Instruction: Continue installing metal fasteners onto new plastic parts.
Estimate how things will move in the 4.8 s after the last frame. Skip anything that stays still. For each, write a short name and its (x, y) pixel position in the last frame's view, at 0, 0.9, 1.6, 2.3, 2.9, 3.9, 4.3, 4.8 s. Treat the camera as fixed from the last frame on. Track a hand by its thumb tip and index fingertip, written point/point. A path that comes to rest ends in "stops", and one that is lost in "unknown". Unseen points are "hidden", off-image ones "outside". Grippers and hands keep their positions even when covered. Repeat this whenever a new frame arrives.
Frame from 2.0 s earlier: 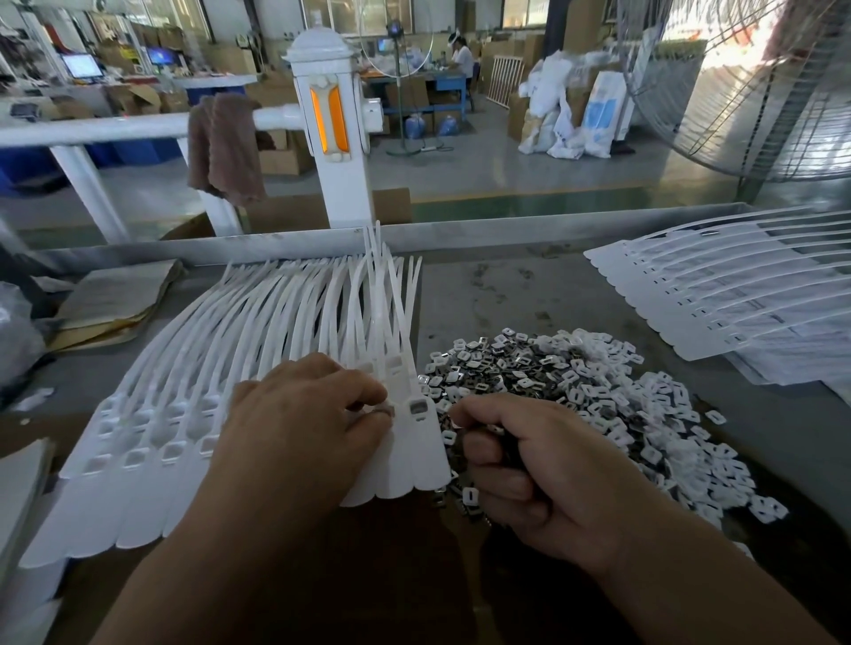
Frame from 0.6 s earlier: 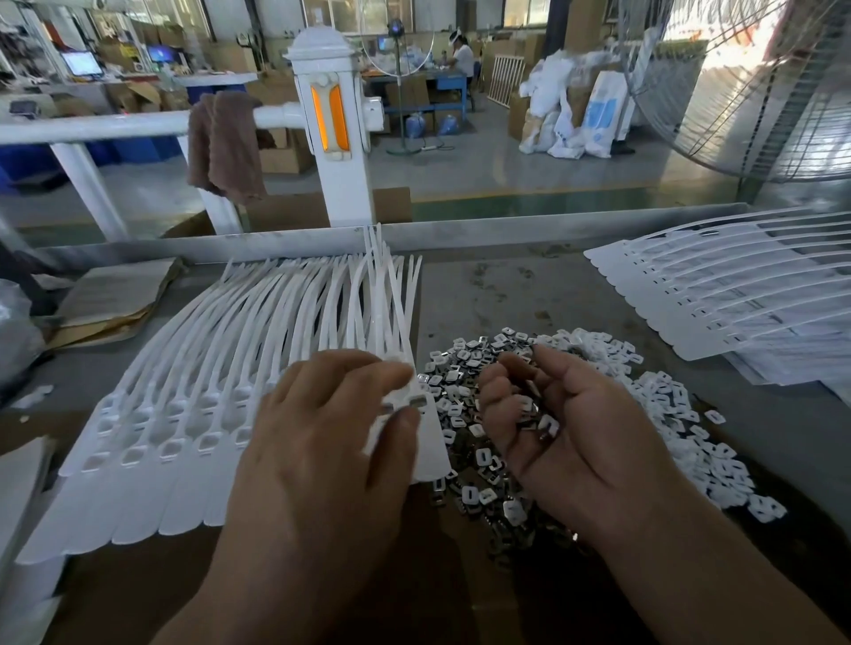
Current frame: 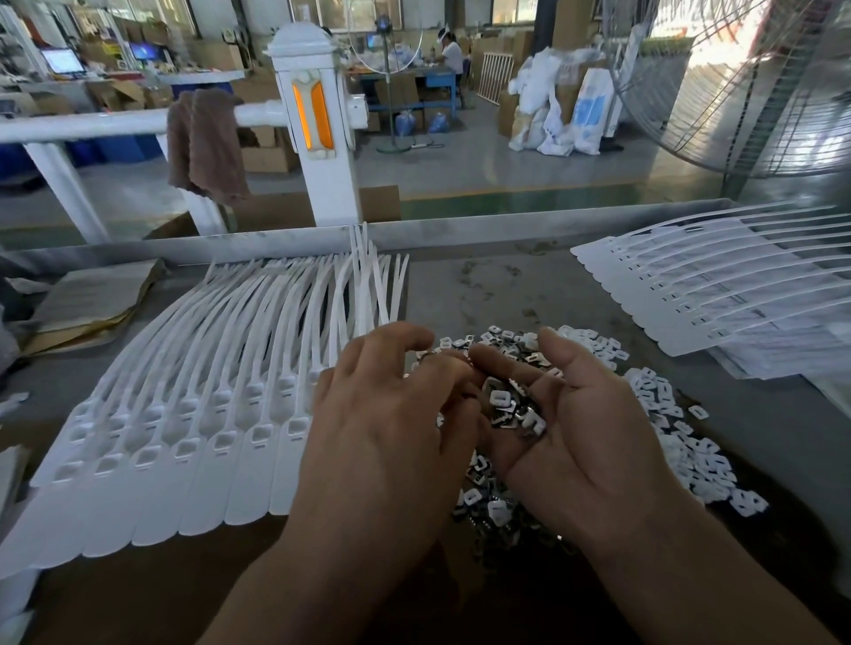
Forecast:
handful of metal fasteners: (513, 407) (496, 443) (500, 435) (498, 442) (510, 426) (505, 422) (522, 436) (516, 448)
small metal fastener: hidden (438, 379) (304, 401) (332, 416) stops
left hand: (468, 397)/(468, 384) (441, 376)/(451, 376) (312, 406)/(315, 396) (342, 416)/(338, 414) (301, 446)/(327, 427) (479, 381)/(497, 366) (501, 389)/(501, 385) (492, 374)/(488, 375)
right hand: (529, 323)/(459, 350) (448, 382)/(450, 408) (453, 394)/(438, 409) (444, 404)/(429, 416) (480, 360)/(456, 384) (532, 326)/(438, 365) (523, 327)/(423, 359) (489, 343)/(424, 367)

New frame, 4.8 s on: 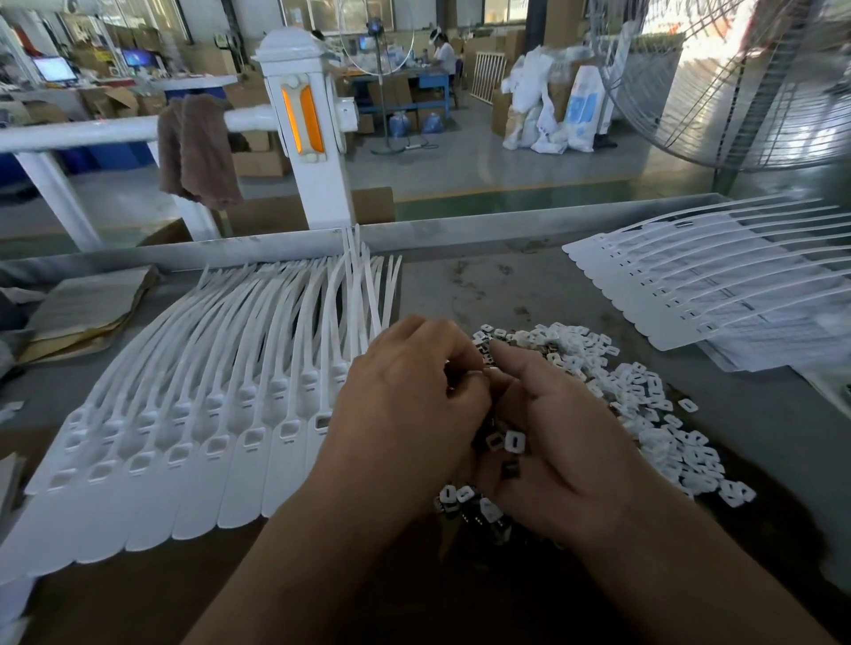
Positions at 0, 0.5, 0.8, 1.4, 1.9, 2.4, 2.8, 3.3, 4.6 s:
handful of metal fasteners: (505, 444) (507, 409) (497, 408) (486, 428) (474, 435) (478, 433) (490, 415) (490, 414) (517, 392)
small metal fastener: (452, 376) (441, 376) (435, 375) (447, 365) (431, 385) (425, 385) (337, 392) (261, 417) (285, 429)
left hand: (480, 371)/(476, 373) (484, 356)/(489, 366) (474, 359)/(479, 363) (449, 374)/(459, 363) (434, 387)/(445, 385) (430, 385)/(437, 381) (351, 399)/(346, 395) (262, 432)/(263, 425) (459, 469)/(436, 407)
right hand: (477, 341)/(414, 366) (472, 339)/(451, 364) (471, 339)/(446, 379) (452, 367)/(446, 407) (441, 364)/(438, 426) (452, 361)/(438, 425) (461, 360)/(418, 392) (461, 362)/(427, 394) (500, 334)/(487, 357)

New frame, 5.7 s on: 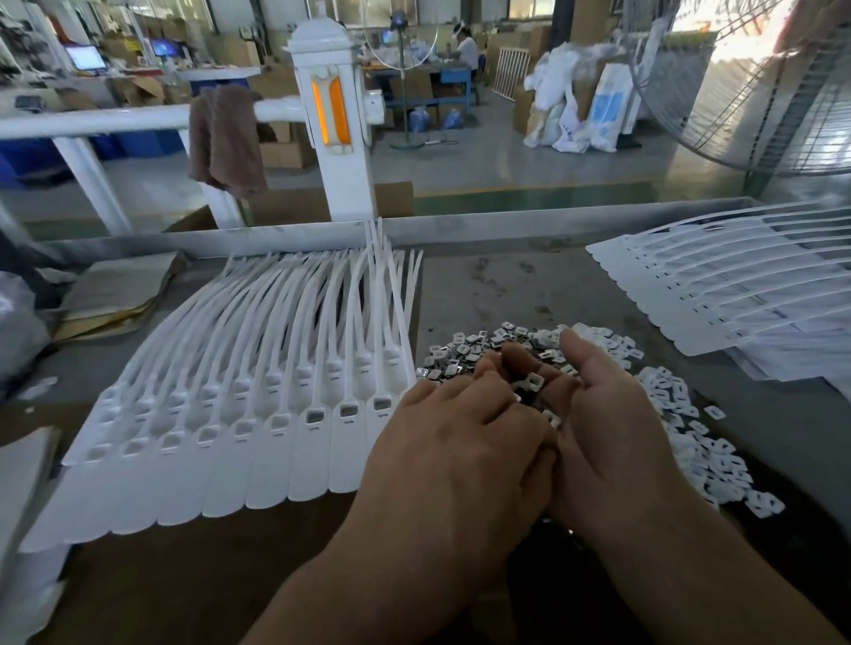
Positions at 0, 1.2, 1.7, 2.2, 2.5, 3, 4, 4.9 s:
handful of metal fasteners: (537, 398) (526, 422) (521, 418) (515, 449) (517, 456) (520, 452) (525, 445) (535, 424)
small metal fastener: hidden (322, 394) (269, 411) (364, 405) (446, 412) (433, 420) (259, 406) (277, 423)
left hand: (550, 434)/(536, 453) (332, 412)/(331, 402) (268, 428)/(274, 406) (385, 413)/(364, 414) (465, 418)/(457, 405) (435, 434)/(439, 423) (267, 420)/(265, 408) (281, 435)/(279, 405)
right hand: (553, 319)/(504, 351) (480, 369)/(467, 404) (480, 367)/(465, 399) (448, 405)/(436, 428) (456, 413)/(446, 435) (440, 420)/(418, 446) (456, 408)/(451, 431) (485, 385)/(469, 411)

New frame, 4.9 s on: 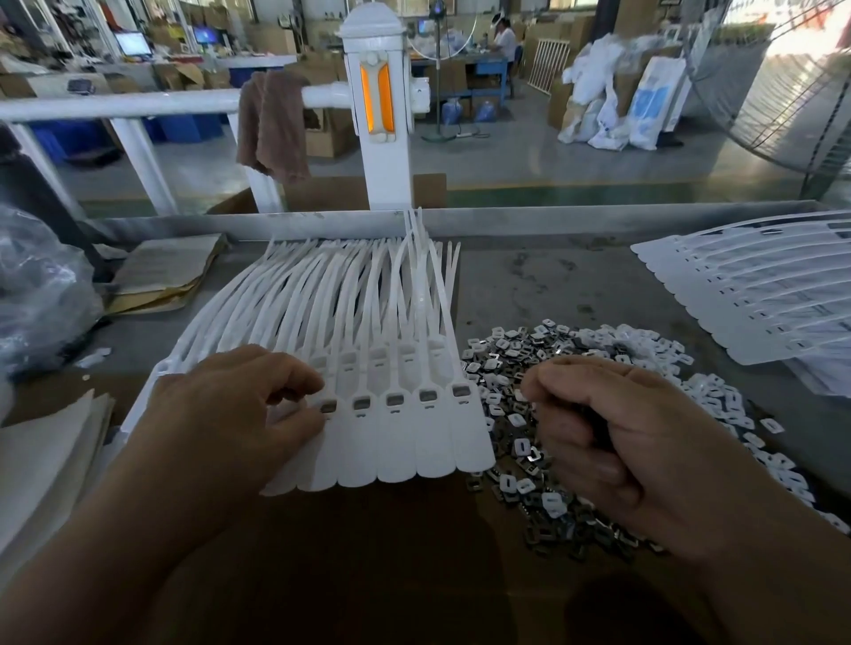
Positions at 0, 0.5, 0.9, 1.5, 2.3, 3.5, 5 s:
handful of metal fasteners: (596, 426) (579, 397) (574, 398) (596, 417) (593, 418) (590, 416) (621, 402)
small metal fastener: hidden hidden hidden (580, 385) (554, 352) (273, 402) (294, 411)
left hand: (330, 418)/(329, 389) (406, 370)/(399, 371) (539, 377)/(535, 360) (568, 394)/(573, 396) (553, 356)/(546, 359) (286, 414)/(280, 403) (255, 438)/(291, 417)
right hand: (543, 382)/(523, 408) (599, 312)/(527, 342) (624, 301)/(517, 336) (609, 313)/(504, 343) (550, 347)/(545, 394) (546, 364)/(526, 391) (597, 328)/(579, 343)

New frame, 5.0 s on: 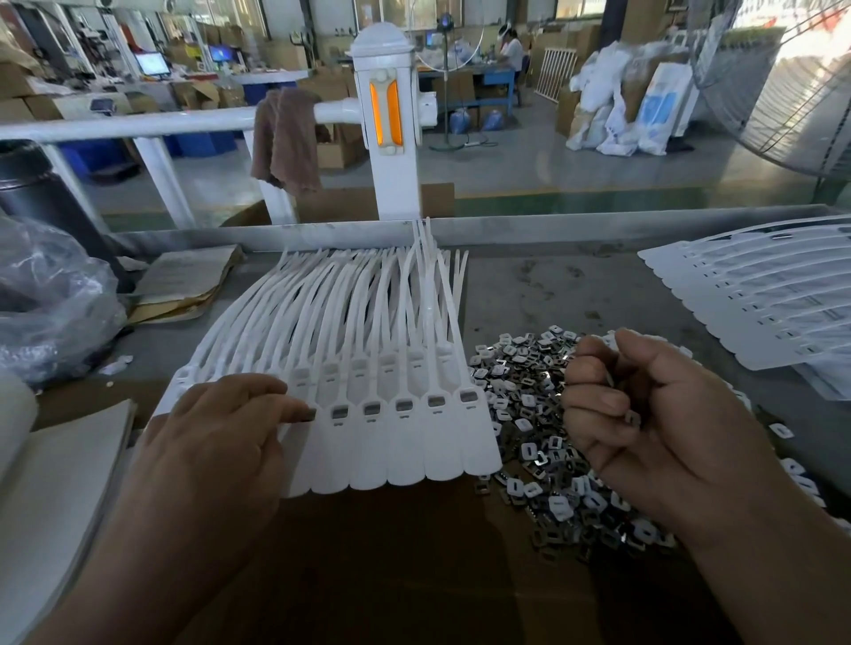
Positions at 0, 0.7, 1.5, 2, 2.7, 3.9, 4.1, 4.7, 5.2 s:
handful of metal fasteners: (625, 406) (598, 394) (602, 408) (608, 423) (608, 419) (612, 419) (599, 418) (613, 404) (619, 402)
small metal fastener: hidden hidden hidden hidden (582, 353) (566, 362) (554, 365) (238, 401) (269, 413)
left hand: (270, 441)/(304, 421) (374, 412)/(378, 377) (586, 405)/(588, 383) (600, 410)/(604, 399) (578, 350)/(573, 366) (568, 366)/(570, 352) (562, 372)/(559, 359) (245, 412)/(247, 395) (268, 423)/(268, 415)
right hand: (601, 334)/(583, 348) (635, 309)/(554, 331) (631, 310)/(525, 336) (610, 326)/(519, 350) (571, 330)/(549, 366) (571, 347)/(580, 401) (563, 355)/(566, 403) (571, 351)/(556, 372) (577, 347)/(559, 366)

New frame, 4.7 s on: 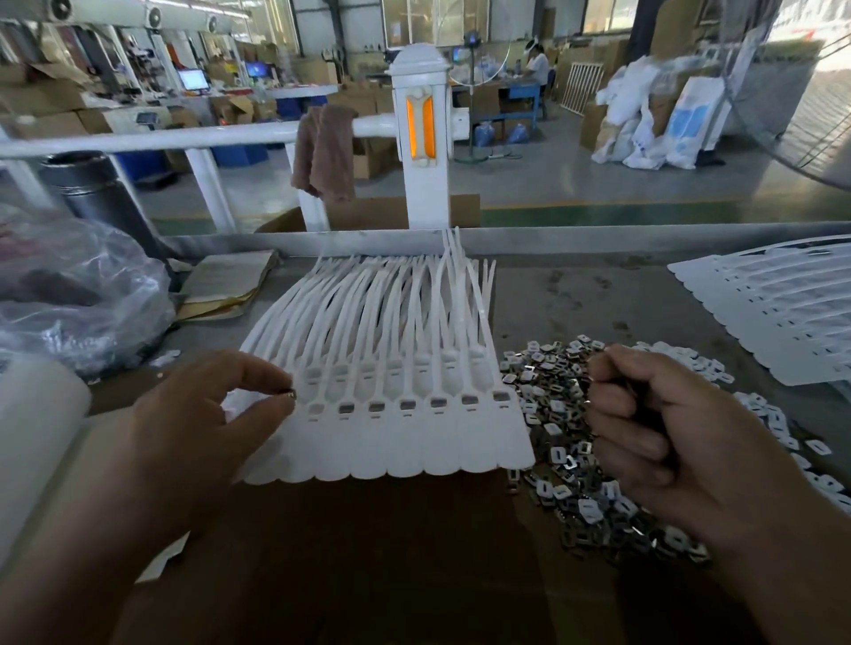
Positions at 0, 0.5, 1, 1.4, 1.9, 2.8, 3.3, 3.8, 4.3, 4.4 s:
handful of metal fasteners: (646, 410) (652, 408) (656, 406) (670, 404) (644, 399) (670, 377) (641, 407) (627, 412) (635, 413) (635, 412)
small metal fastener: (289, 392) (314, 405) (319, 408) stops
small metal fastener: hidden hidden hidden hidden hidden hidden (631, 347) (604, 349) (609, 356) (609, 354)
left hand: (291, 403)/(294, 388) (310, 416)/(310, 408) (319, 416)/(319, 409) (278, 419)/(304, 395) (614, 426)/(606, 406) (691, 388)/(684, 402) (635, 347)/(647, 355) (606, 353)/(627, 356) (608, 360)/(611, 373) (603, 358)/(611, 374)
right hand: (604, 357)/(589, 376) (609, 354)/(592, 372) (616, 354)/(596, 371) (631, 339)/(620, 358) (704, 313)/(600, 334) (685, 330)/(573, 351) (615, 336)/(586, 355) (609, 346)/(605, 388) (610, 336)/(606, 398) (609, 335)/(604, 391)

